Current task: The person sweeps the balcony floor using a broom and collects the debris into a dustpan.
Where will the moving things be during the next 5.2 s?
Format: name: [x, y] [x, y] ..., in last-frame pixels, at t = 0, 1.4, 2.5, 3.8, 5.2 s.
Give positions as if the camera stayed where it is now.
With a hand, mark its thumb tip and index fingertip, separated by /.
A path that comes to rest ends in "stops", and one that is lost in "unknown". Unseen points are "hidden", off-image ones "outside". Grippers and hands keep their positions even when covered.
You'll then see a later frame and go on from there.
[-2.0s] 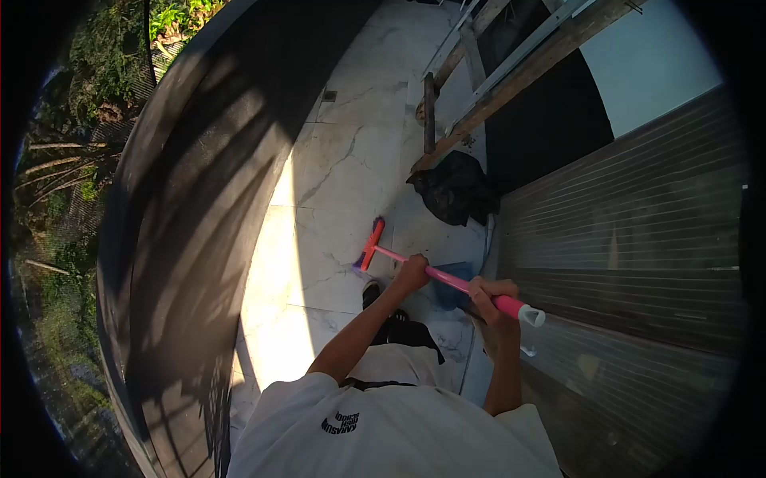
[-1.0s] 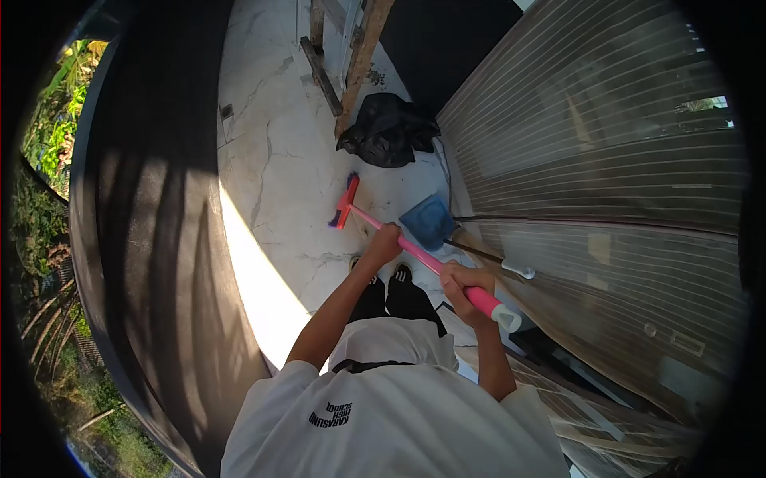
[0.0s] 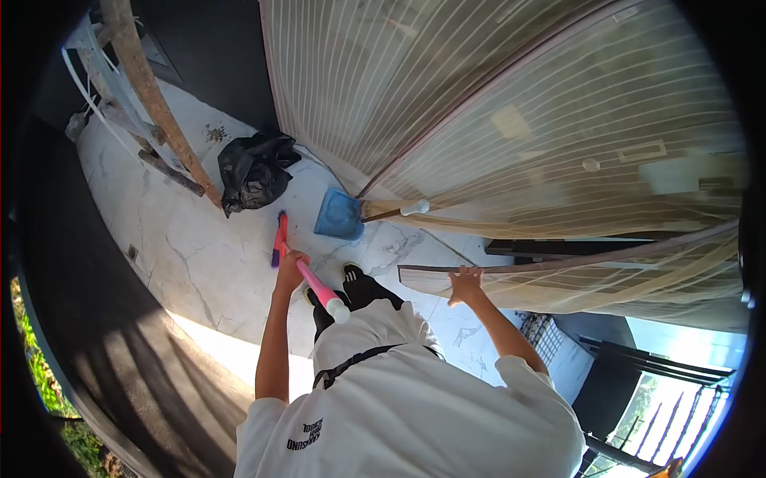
pink broom with red and purple head: [292, 255] [306, 254] [335, 227] [352, 279] [332, 298]
blue long-handled dustpan: [341, 215] [341, 215] [343, 231] [322, 321] [322, 331]
striped beige mesh curtain panel: [598, 287] [623, 334] stops
left hand: [305, 264]/[307, 262] [313, 258]/[303, 252] [409, 260]/[408, 261] [390, 403]/[391, 403] [358, 403]/[362, 400]
right hand: [454, 304]/[453, 273] [340, 288]/[326, 276] [356, 205]/[346, 207] [401, 264]/[400, 262] [410, 263]/[394, 258]

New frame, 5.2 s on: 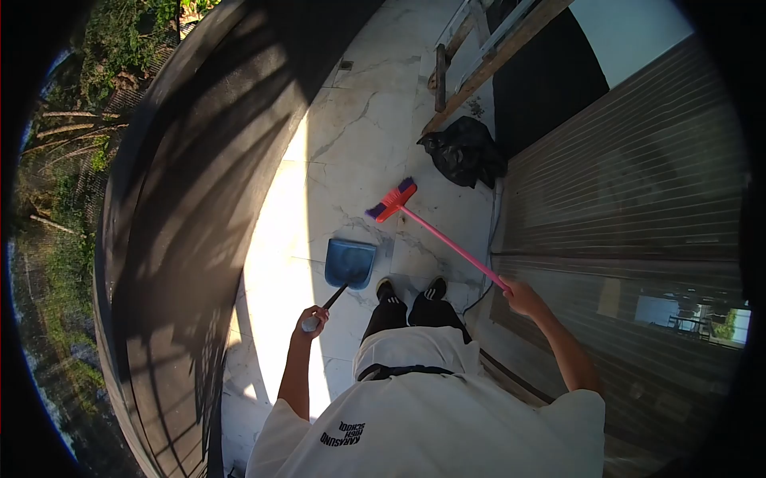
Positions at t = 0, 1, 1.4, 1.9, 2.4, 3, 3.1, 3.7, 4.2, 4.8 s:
pink broom with red and purple head: [443, 238] [447, 253] [421, 227] [464, 247] [436, 242] [433, 255] [433, 257] [458, 268] [466, 272] [460, 269]
blue long-handled dustpan: [351, 264] [362, 260] [379, 262] [397, 296] [427, 299] [424, 308] [423, 311] [422, 327] [401, 337] [399, 335]
left hand: [319, 309]/[323, 311] [333, 302]/[336, 304] [340, 311]/[346, 313] [363, 332]/[369, 331] [390, 328]/[396, 327] [397, 315]/[398, 316] [398, 314]/[399, 316] [382, 340]/[385, 341] [371, 361]/[373, 363] [367, 368]/[371, 369]
right hand: [507, 290]/[503, 276] [490, 307]/[487, 296] [465, 278]/[461, 267] [509, 275]/[502, 264] [468, 273]/[456, 256] [472, 288]/[463, 272] [474, 289]/[465, 273] [504, 293]/[494, 280] [519, 295]/[508, 284] [527, 291]/[514, 282]

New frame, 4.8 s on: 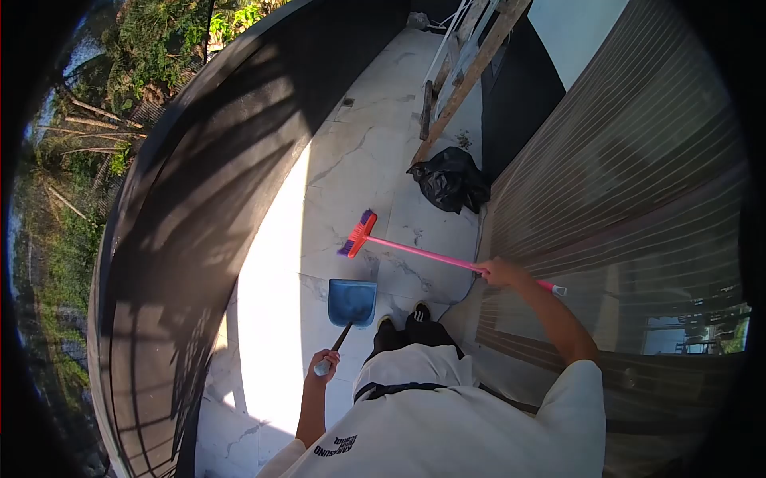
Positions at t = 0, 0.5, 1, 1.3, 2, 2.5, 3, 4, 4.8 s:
pink broom with red and purple head: [418, 252] [422, 273] [406, 255] [350, 271] [453, 234] [432, 206] [473, 235] [447, 283] [445, 283]
blue long-handled dustpan: [352, 302] [342, 319] [332, 323] [335, 325] [356, 294] [389, 271] [405, 261] [377, 276] [372, 280]
left hand: [329, 352]/[333, 353] [321, 376]/[324, 377] [320, 373]/[324, 373] [321, 368]/[326, 368] [337, 346]/[342, 347] [363, 324]/[365, 326] [380, 312]/[383, 313] [349, 319]/[351, 321] [340, 313]/[341, 316]
right hand: [487, 274]/[474, 266] [486, 283]/[472, 274] [475, 268]/[461, 259] [405, 286]/[393, 276] [517, 250]/[505, 242] [458, 236]/[455, 225] [510, 269]/[504, 258] [467, 343]/[469, 330] [440, 334]/[445, 322]

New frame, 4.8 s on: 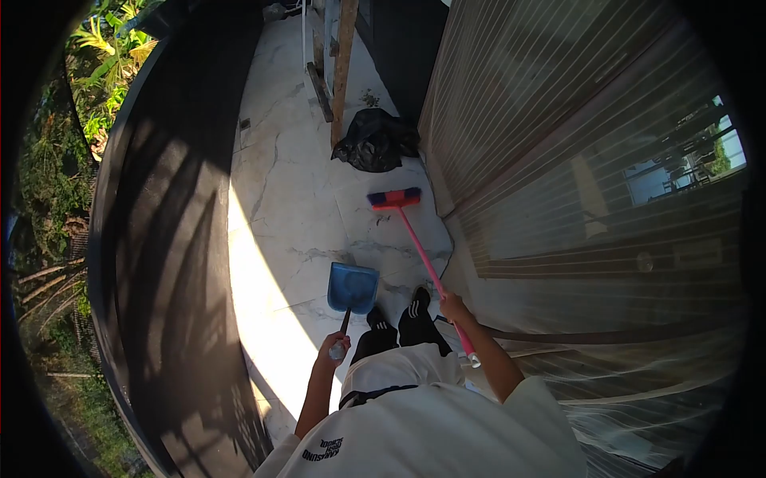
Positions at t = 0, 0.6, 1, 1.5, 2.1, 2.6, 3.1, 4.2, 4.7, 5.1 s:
pink broom with red and purple head: [421, 252] [432, 231] [434, 265] [427, 278] [410, 236] [432, 253] [433, 205] [364, 288] [380, 275] [330, 329]
blue long-handled dustpan: [352, 289] [360, 279] [352, 290] [355, 294] [357, 288] [372, 276] [387, 264] [357, 326] [344, 346] [340, 368]
left hand: [341, 336]/[344, 337] [342, 337]/[344, 337] [338, 339]/[340, 340] [335, 334]/[338, 336] [340, 334]/[342, 335] [356, 322]/[359, 323] [370, 343]/[375, 342] [368, 386]/[372, 385] [356, 401]/[360, 401] [353, 430]/[355, 430]
right hand: [442, 302]/[441, 287] [457, 278]/[457, 262] [449, 310]/[450, 295] [435, 303]/[434, 295] [416, 259]/[416, 249] [455, 286]/[452, 274] [441, 224]/[439, 214] [410, 294]/[400, 289] [430, 269]/[417, 265] [368, 326]/[359, 320]

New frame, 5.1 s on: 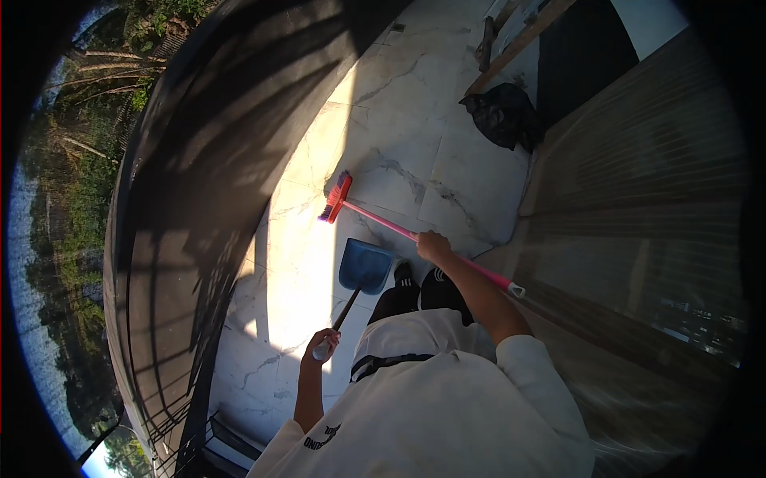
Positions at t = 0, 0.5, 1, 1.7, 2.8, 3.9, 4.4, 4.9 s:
pink broom with red and purple head: [387, 223] [466, 220] [389, 199] [422, 190] [488, 183] [545, 201] [552, 185] [543, 205]
blue long-handled dustpan: [365, 266] [352, 283] [366, 261] [360, 261] [390, 228] [423, 227] [431, 218] [430, 225]
left hand: [331, 333]/[333, 335] [322, 333]/[325, 336] [339, 324]/[342, 325] [345, 311]/[348, 312] [368, 278]/[372, 281] [376, 296]/[376, 296] [379, 295]/[381, 295] [383, 303]/[385, 302]
right hand: [424, 243]/[417, 234] [505, 229]/[499, 225] [430, 214]/[421, 201] [489, 207]/[480, 197] [546, 218]/[539, 207] [601, 221]/[592, 212] [612, 206]/[602, 198] [597, 219]/[587, 212]

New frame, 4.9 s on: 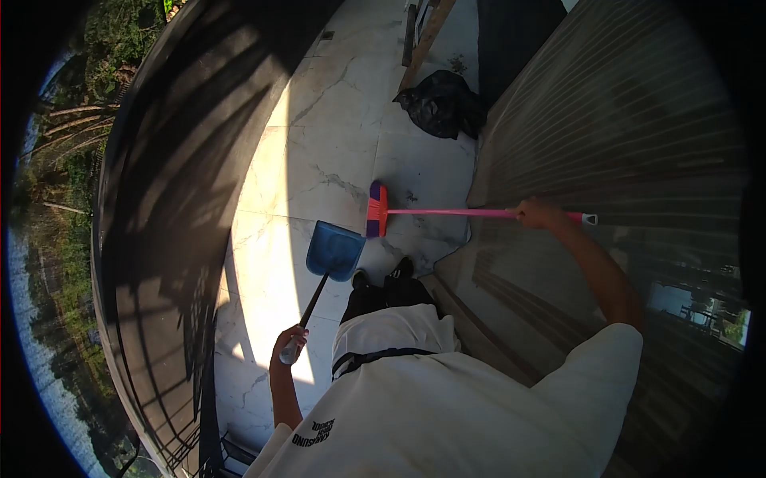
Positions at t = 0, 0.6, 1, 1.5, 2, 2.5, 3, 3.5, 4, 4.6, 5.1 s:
pink broom with red and purple head: [452, 212] [465, 172] [424, 162] [476, 199] [388, 133] [384, 155] [410, 228] [423, 195] [390, 234] [423, 241] [421, 267]
blue long-handled dustpan: [335, 252] [349, 235] [361, 232] [354, 216] [314, 183] [294, 169] [321, 157] [334, 164] [340, 172] [360, 183] [375, 203]
left hand: [299, 331]/[301, 330] [313, 313]/[315, 313] [324, 307]/[323, 307] [308, 280]/[309, 282] [272, 248]/[271, 249] [254, 219]/[255, 222] [276, 194]/[276, 198] [287, 193]/[288, 198] [296, 199]/[295, 202] [308, 208]/[307, 210] [323, 217]/[321, 221]
right hand: [521, 217]/[509, 210] [536, 178]/[524, 171] [471, 189]/[465, 181] [543, 229]/[535, 221] [447, 164]/[441, 157] [429, 210]/[429, 200] [428, 321]/[432, 309] [416, 251]/[421, 244] [367, 305]/[383, 295] [411, 268]/[414, 260] [412, 291]/[409, 290]

